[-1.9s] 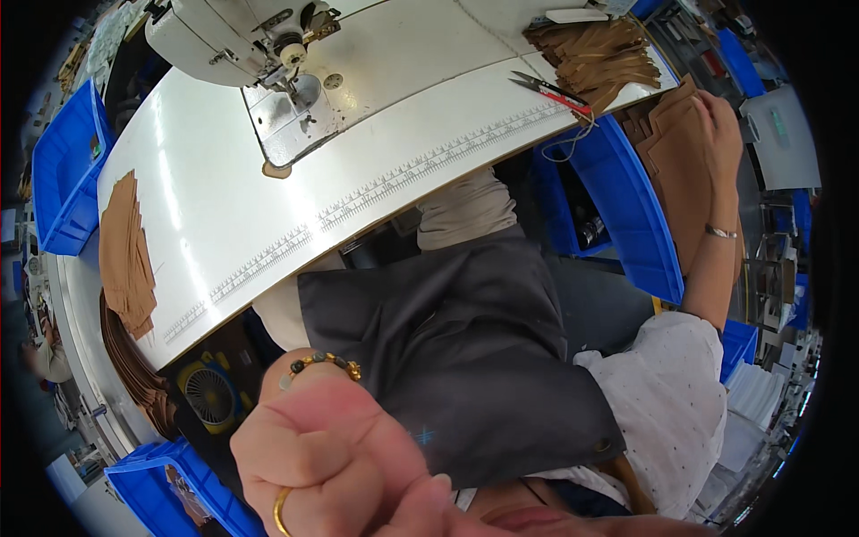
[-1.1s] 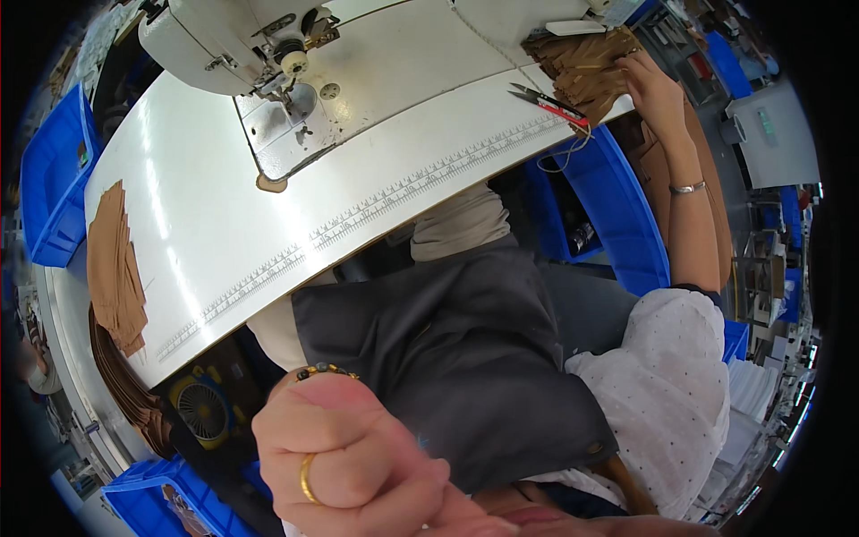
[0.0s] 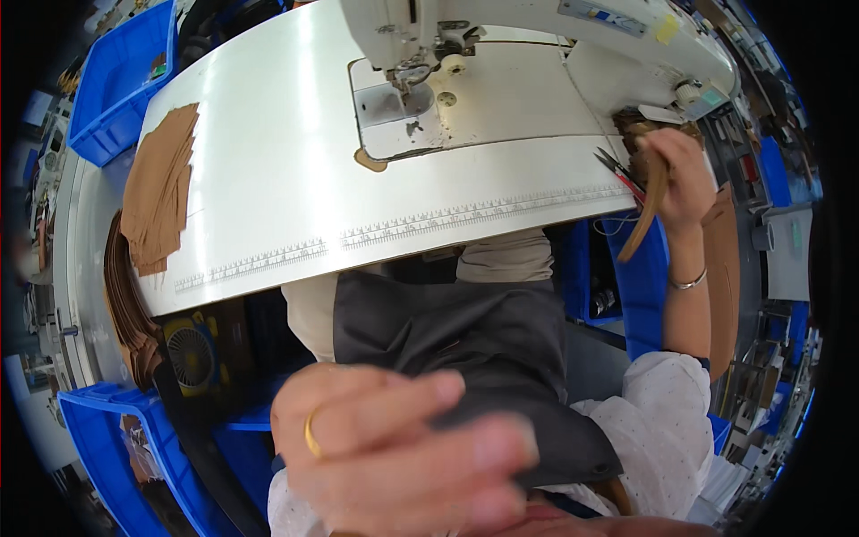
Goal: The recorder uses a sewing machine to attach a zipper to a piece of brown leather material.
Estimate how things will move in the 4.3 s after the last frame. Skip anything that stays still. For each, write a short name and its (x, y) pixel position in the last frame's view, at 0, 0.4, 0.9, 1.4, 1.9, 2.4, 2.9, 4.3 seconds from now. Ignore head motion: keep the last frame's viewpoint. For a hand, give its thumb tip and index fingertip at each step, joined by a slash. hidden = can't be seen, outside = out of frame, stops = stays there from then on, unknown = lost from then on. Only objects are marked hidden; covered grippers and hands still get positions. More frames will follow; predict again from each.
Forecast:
brown zipper with gold teeth: (654, 192) (514, 180) (508, 175) (510, 177) (521, 191) (512, 196) (509, 196) (479, 180)
small brown fabric rectangle: hidden hidden hidden hidden hidden (163, 158) (160, 158) (436, 203)
left hand: (490, 425)/(471, 438) (463, 502)/outside (429, 480)/(430, 503) (372, 220)/(387, 190) (270, 196)/(269, 188) (163, 186)/(162, 187) (161, 192)/(162, 187) (359, 118)/(371, 93)
right hand: (648, 147)/(651, 131) (501, 154)/(501, 141) (499, 152)/(493, 141) (499, 153)/(500, 142) (514, 161)/(516, 158) (502, 172)/(500, 158) (496, 171)/(499, 159) (460, 147)/(422, 138)

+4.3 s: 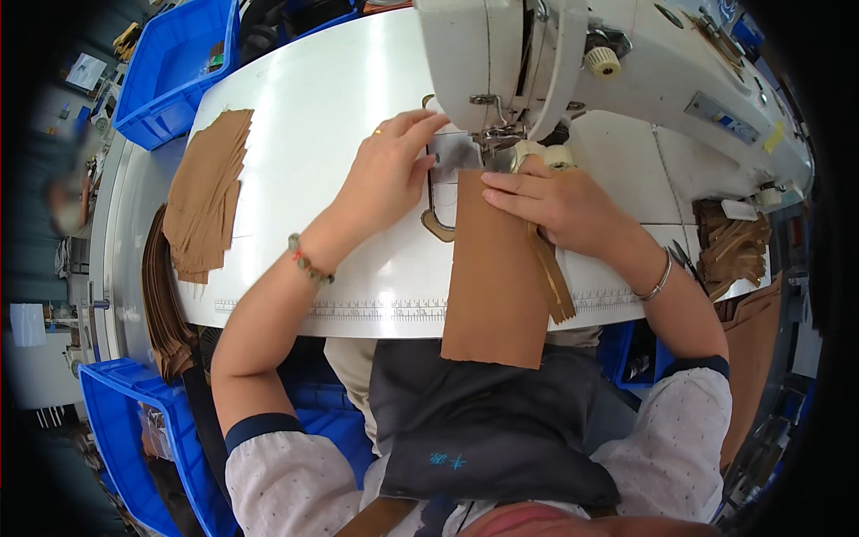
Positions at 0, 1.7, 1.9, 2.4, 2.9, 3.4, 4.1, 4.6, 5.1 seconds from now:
brown zipper with gold teeth: (545, 251) (554, 254) (554, 258) (548, 255) (549, 254) (548, 239) (539, 322) (534, 325) (512, 242)
small brown fabric rectangle: (497, 268) (511, 260) (511, 260) (519, 263) (522, 262) (526, 245) (524, 237) (530, 237) (530, 242)
left hand: (428, 161)/(443, 134) (463, 230)/(474, 198) (469, 227)/(484, 184) (482, 228)/(486, 184) (468, 191)/(466, 149) (482, 194)/(474, 150) (472, 352)/(491, 330) (486, 238)/(489, 183) (480, 253)/(485, 185)
right hand: (531, 209)/(494, 196) (537, 218)/(503, 191) (537, 215)/(502, 191) (528, 211)/(505, 188) (536, 209)/(509, 193) (537, 189)/(502, 170) (533, 343)/(512, 313) (533, 335)/(512, 306) (518, 238)/(508, 218)

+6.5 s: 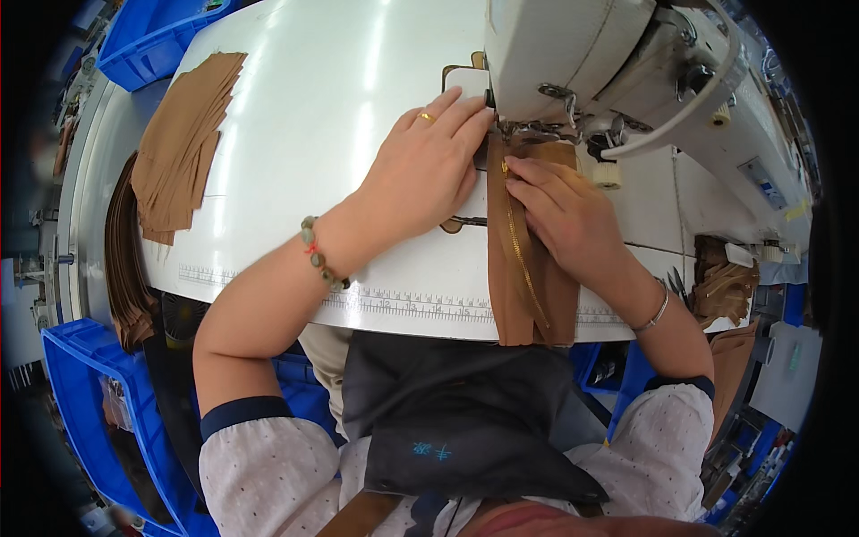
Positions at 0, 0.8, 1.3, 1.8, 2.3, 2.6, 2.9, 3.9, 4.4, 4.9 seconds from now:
left hand: (471, 169)/(487, 123) (481, 212)/(496, 168) (480, 214)/(488, 178) (478, 200)/(490, 161) (484, 207)/(496, 171) (485, 194)/(498, 159) (483, 223)/(499, 176) (479, 301)/(511, 266) (483, 307)/(512, 269) (501, 333)/(511, 278)
right hand: (523, 215)/(513, 182) (521, 213)/(514, 186) (520, 215)/(512, 184) (516, 223)/(508, 175) (523, 232)/(515, 183) (521, 221)/(514, 173) (525, 233)/(515, 193) (499, 338)/(500, 324) (496, 342)/(496, 326) (515, 228)/(519, 198)

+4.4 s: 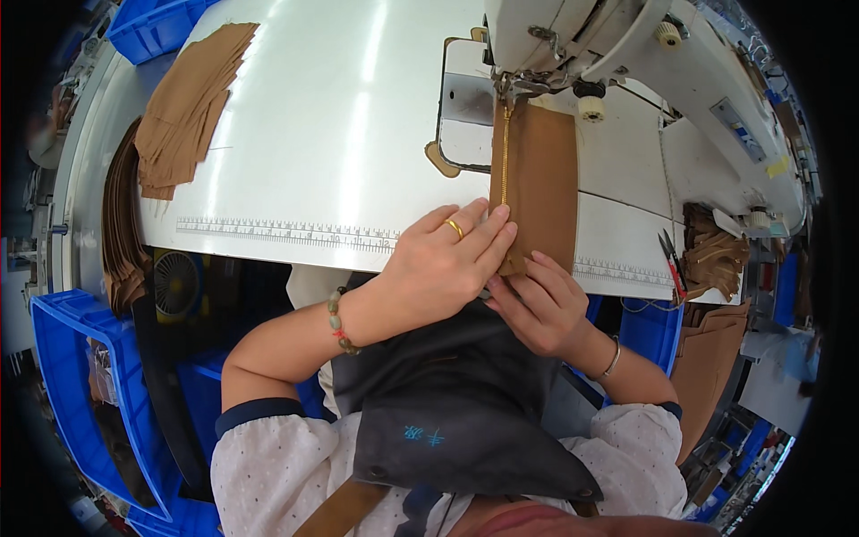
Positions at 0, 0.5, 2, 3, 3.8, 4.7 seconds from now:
brown zipper with gold teeth: (505, 185) (507, 191) (478, 187) (465, 183) (486, 218) (505, 236)
small brown fabric rectangle: (536, 188) (537, 205) (509, 203) (495, 197) (522, 232) hidden
large brown leather panel with slot: hidden hidden (128, 213) (111, 188) (432, 219) (457, 273)
left hand: (479, 262)/(507, 222) (496, 291)/(506, 233) (125, 180)/(116, 166) (92, 177)/(81, 176) (421, 324)/(473, 236) (496, 187)/(521, 140)
right hand: (492, 300)/(492, 281) (509, 185)/(513, 157) (466, 218)/(473, 139) (458, 201)/(471, 136) (482, 196)/(489, 139) (501, 211)/(503, 142)

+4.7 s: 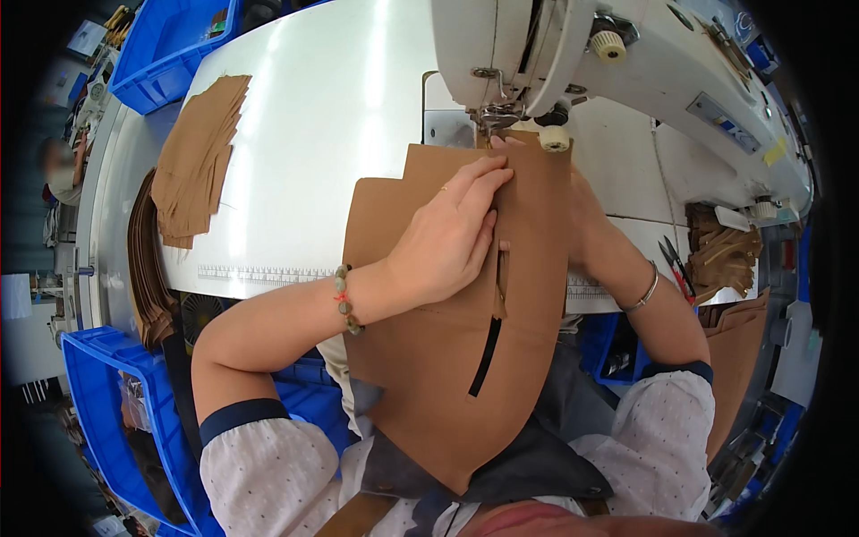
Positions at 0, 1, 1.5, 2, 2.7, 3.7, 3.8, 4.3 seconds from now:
brown zipper with gold teeth: (502, 262) (495, 271) (492, 264) (495, 226) (496, 212) (488, 210) stops
large brown leather panel with slot: (456, 302) (453, 301) (453, 291) (454, 273) (450, 234) (443, 228) stops
left hand: (487, 216)/(506, 167) (470, 197)/(483, 160) (467, 180)/(480, 145) (466, 152)/(473, 123) (464, 115)/(462, 97) (469, 197)/(481, 155) stops
right hand: (497, 238)/(492, 169) (490, 249)/(493, 158) (495, 247)/(499, 179) (511, 228)/(505, 186) (516, 229)/(493, 174) stops

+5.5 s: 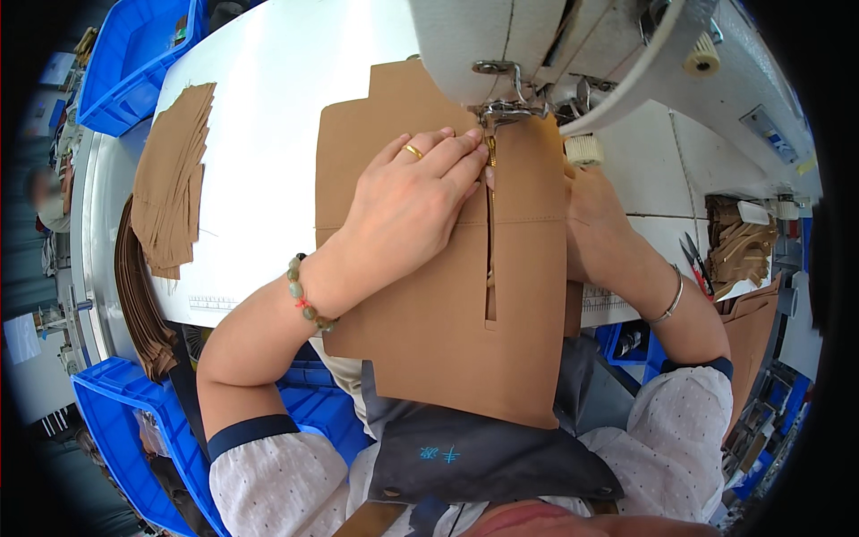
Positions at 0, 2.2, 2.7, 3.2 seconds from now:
small brown fabric rectangle: (573, 306) (584, 237) (581, 215) (581, 228)
left hand: (464, 183)/(480, 147) (488, 207)/(484, 146) (465, 205)/(461, 149) (482, 205)/(480, 146)

